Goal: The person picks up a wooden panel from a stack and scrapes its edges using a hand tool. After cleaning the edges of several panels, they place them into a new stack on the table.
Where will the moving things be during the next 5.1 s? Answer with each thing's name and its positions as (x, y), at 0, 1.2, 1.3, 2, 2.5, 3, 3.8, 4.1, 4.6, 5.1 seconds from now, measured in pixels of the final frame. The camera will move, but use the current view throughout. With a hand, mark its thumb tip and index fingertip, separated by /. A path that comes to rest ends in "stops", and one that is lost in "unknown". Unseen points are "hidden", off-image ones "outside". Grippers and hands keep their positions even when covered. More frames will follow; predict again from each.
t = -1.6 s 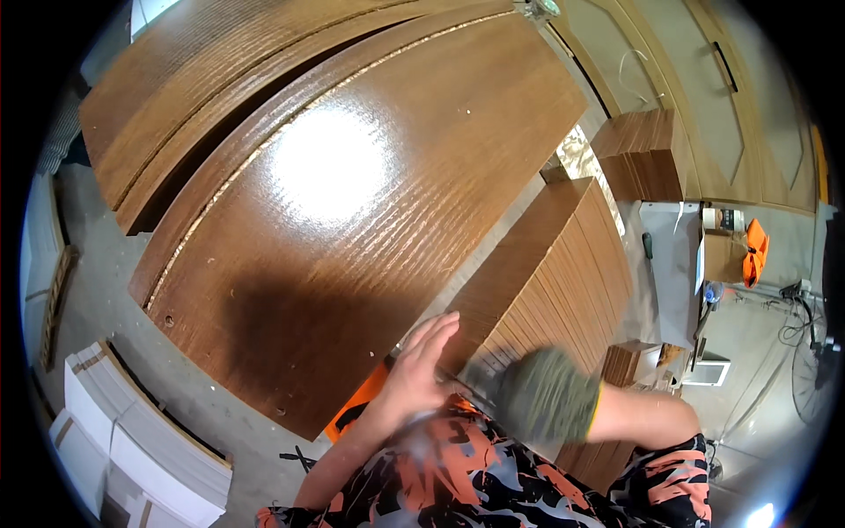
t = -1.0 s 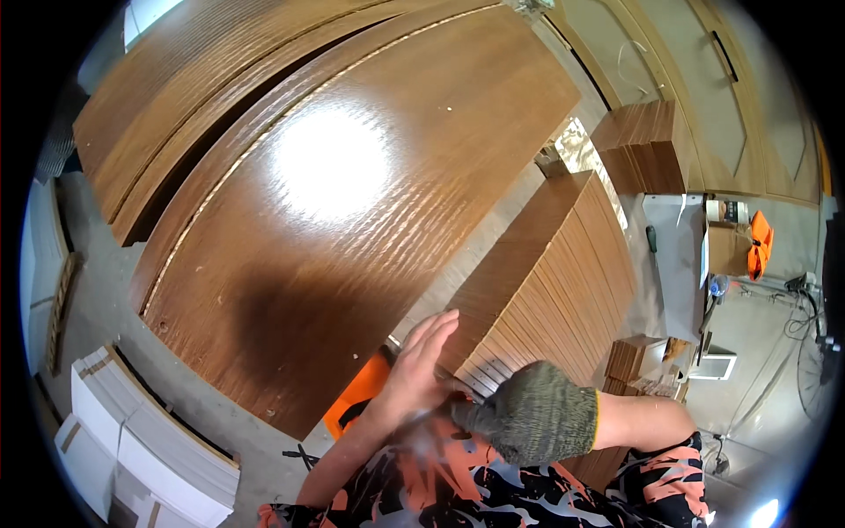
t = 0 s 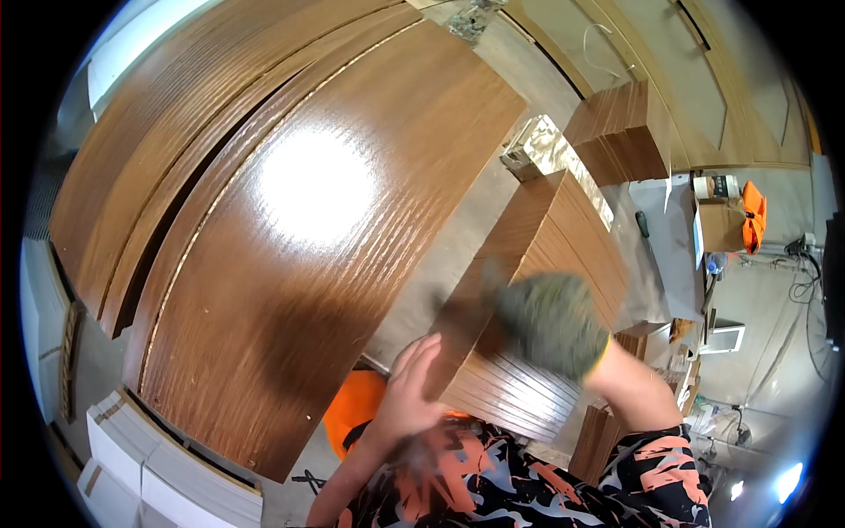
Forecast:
flat black scraper blade: (490, 277) hidden hidden hidden (568, 404) stops
left hand: (445, 397)/(436, 346) (452, 396)/(442, 343) (449, 396)/(441, 342) (448, 392)/(441, 341) (451, 396)/(444, 340) (481, 305)/(451, 283) (502, 286)/(480, 260) (451, 361)/(432, 331) (439, 393)/(415, 355) (424, 398)/(412, 391)
right hand: (492, 356)/(482, 324) (599, 400)/(606, 395) (617, 385)/(631, 376) (473, 398)/(457, 349) (473, 416)/(487, 372) (465, 409)/(493, 368) (485, 401)/(494, 368) (483, 399)/(492, 374) (479, 406)/(485, 378) (476, 408)/(486, 374)

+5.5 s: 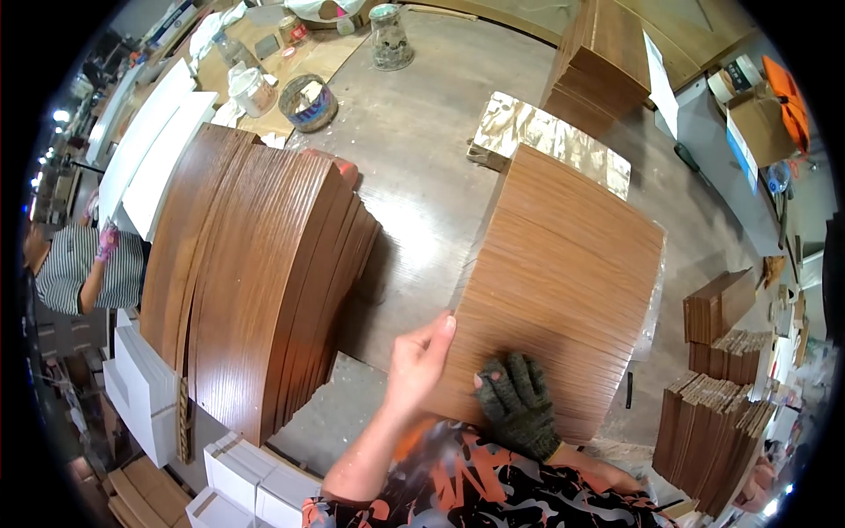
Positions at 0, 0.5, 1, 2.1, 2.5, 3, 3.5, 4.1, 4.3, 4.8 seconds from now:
left hand: (455, 322)/(456, 315) (444, 327)/(449, 329) (451, 314)/(451, 313) (484, 281)/(470, 262) (479, 268)/(477, 277) (491, 231)/(476, 243) (490, 214)/(486, 233) (471, 249)/(471, 246) (479, 279)/(463, 273) (471, 266)/(469, 271)
right hand: (483, 403)/(483, 377) (471, 434)/(476, 380) (474, 423)/(480, 377) (494, 401)/(487, 379) (492, 407)/(485, 379) (483, 413)/(483, 377) (484, 406)/(484, 380) stops

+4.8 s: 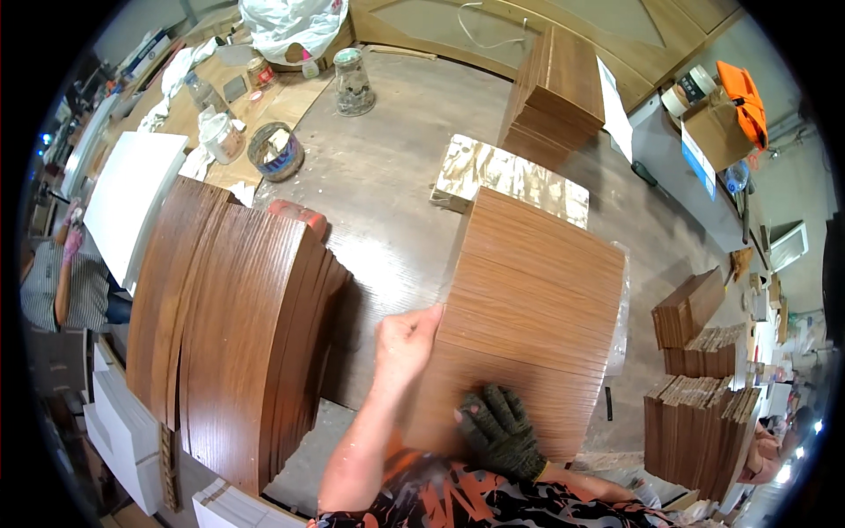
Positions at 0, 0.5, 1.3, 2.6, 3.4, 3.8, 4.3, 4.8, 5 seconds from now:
bunch of brown wooden panels: (496, 428) (496, 428) (496, 428) (496, 428) (474, 419) (466, 426) (478, 424) (474, 417) (470, 414)
left hand: (440, 308)/(439, 312) (465, 264)/(447, 260) (472, 189)/(463, 203) (409, 450)/(424, 390) (405, 434)/(414, 399) (408, 448)/(369, 375) (402, 430)/(391, 365) (427, 440)/(432, 390) (414, 434)/(426, 395)
right hand: (464, 436)/(463, 415) (468, 437)/(465, 416) (458, 434)/(450, 418) (452, 440)/(458, 406) (516, 453)/(525, 423) (533, 450)/(545, 420) (539, 466)/(571, 419) (524, 440)/(549, 394) (519, 435)/(545, 396)

